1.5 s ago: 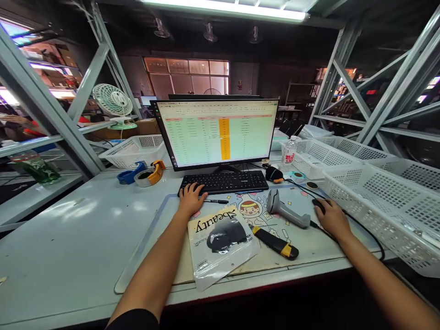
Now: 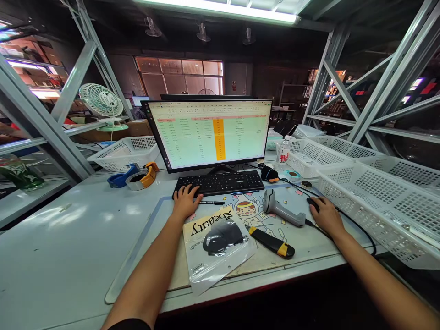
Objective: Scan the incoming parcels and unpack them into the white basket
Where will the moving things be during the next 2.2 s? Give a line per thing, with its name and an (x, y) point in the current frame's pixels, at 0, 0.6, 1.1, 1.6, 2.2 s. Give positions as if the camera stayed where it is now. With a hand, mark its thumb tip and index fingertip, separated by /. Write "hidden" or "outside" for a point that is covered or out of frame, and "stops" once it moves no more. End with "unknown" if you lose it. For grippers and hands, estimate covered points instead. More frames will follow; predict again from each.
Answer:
beauty pouch with black cap picture: (217, 247) (217, 247) (217, 247) (219, 246) (223, 236)
black computer mouse: (314, 204) (313, 206) (312, 207) (311, 205) (324, 216)
left hand: (200, 194)/(198, 187) (201, 194)/(198, 187) (198, 193)/(197, 186) (214, 234)/(206, 214) (197, 224)/(190, 223)
right hand: (312, 204)/(311, 198) (309, 206)/(308, 199) (308, 208)/(308, 200) (307, 207)/(309, 200) (286, 211)/(284, 192)

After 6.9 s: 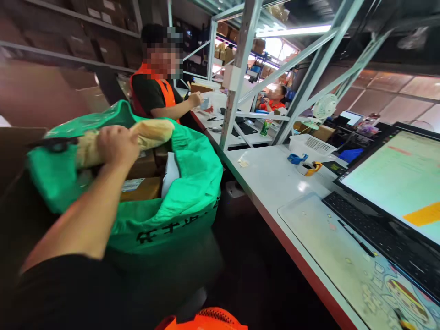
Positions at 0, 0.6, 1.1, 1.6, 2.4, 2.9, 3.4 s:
yellow mailer bag: (131, 139) (236, 197) (314, 240) (324, 246) (321, 247) stops

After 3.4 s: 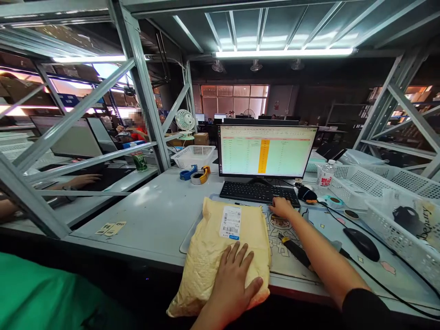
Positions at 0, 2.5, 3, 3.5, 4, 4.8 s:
yellow mailer bag: (223, 255) (198, 263) (179, 285) (177, 281) (180, 282) (179, 277)
left hand: (261, 279)/(255, 253) (155, 257)/(183, 258) (180, 243)/(173, 253) (182, 252)/(182, 261) (169, 247)/(152, 266) (173, 236)/(168, 239)
right hand: (267, 207)/(269, 202) (213, 239)/(204, 225) (189, 259)/(177, 242) (191, 253)/(192, 252) (206, 266)/(205, 267) (164, 281)/(169, 265)

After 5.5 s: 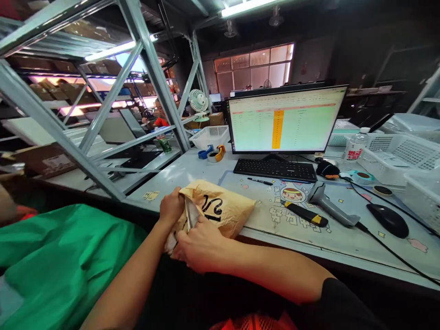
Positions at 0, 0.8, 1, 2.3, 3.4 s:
yellow mailer bag: (210, 215) (201, 209) (201, 208) (209, 216) (215, 224)
white and yellow plastic pouch: hidden hidden hidden (215, 208) (215, 199)
left hand: (183, 191)/(185, 195) (175, 180)/(177, 180) (182, 181)/(179, 180) (205, 177)/(206, 174) (221, 190)/(216, 186)

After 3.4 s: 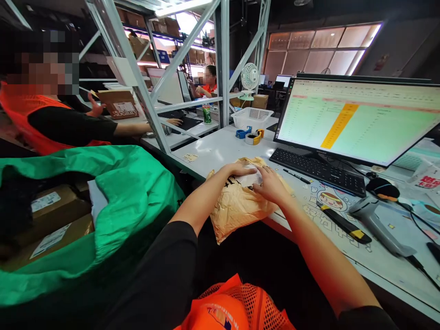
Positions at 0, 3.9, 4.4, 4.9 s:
white and yellow plastic pouch: (250, 178) hidden (243, 184) (222, 173)
white and yellow plastic pouch: hidden hidden (265, 191) (237, 179)

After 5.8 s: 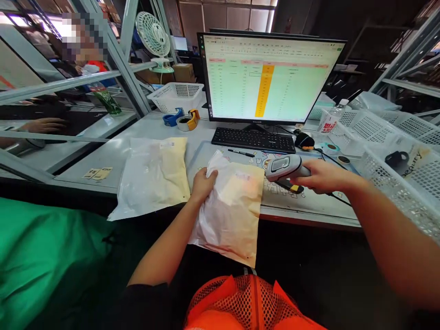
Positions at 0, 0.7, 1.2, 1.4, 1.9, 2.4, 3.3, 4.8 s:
grey barcode scanner: (287, 168) (297, 164) (289, 158) (277, 161) (276, 161) (294, 156) (304, 168) (304, 168)
white and yellow plastic pouch: (230, 209) (164, 196) (194, 215) (206, 223) (216, 214) (213, 216) (210, 214) hidden
white and yellow plastic pouch: (153, 176) (154, 147) (198, 162) (214, 167) (218, 168) (222, 169) (221, 170) hidden
left hand: (216, 171)/(215, 174) (148, 156)/(146, 158) unknown
right hand: (290, 182)/(290, 178) (296, 172)/(303, 174) (290, 168)/(292, 168) (279, 171)/(279, 170) (278, 171)/(279, 168) (288, 158)/(292, 150) (244, 161)/(245, 150) outside

